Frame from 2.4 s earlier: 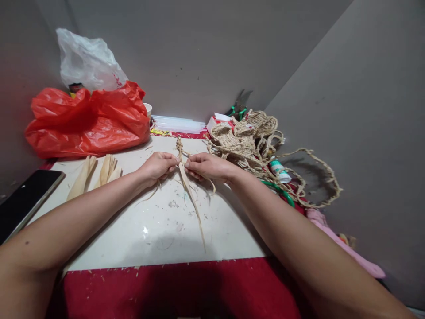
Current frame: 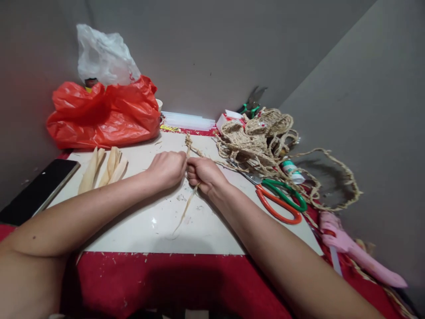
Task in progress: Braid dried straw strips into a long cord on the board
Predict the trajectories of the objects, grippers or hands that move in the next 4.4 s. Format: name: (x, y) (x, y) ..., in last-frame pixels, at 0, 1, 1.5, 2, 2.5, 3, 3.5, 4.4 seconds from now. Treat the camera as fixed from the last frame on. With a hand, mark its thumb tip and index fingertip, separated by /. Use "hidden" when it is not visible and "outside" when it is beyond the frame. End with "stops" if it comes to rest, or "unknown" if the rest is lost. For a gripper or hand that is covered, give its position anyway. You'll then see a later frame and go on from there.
left hand: (184, 163)/(182, 165) (185, 159)/(186, 167) (188, 165)/(183, 171) (191, 161)/(183, 166) (193, 162)/(188, 165) (192, 166)/(192, 172) (182, 160)/(178, 167) (126, 172)/(117, 173)
right hand: (185, 160)/(194, 164) (189, 161)/(192, 167) (191, 166)/(193, 174) (185, 170)/(184, 179) (193, 152)/(197, 165) (183, 160)/(195, 172) (185, 156)/(197, 166) (185, 159)/(198, 167)

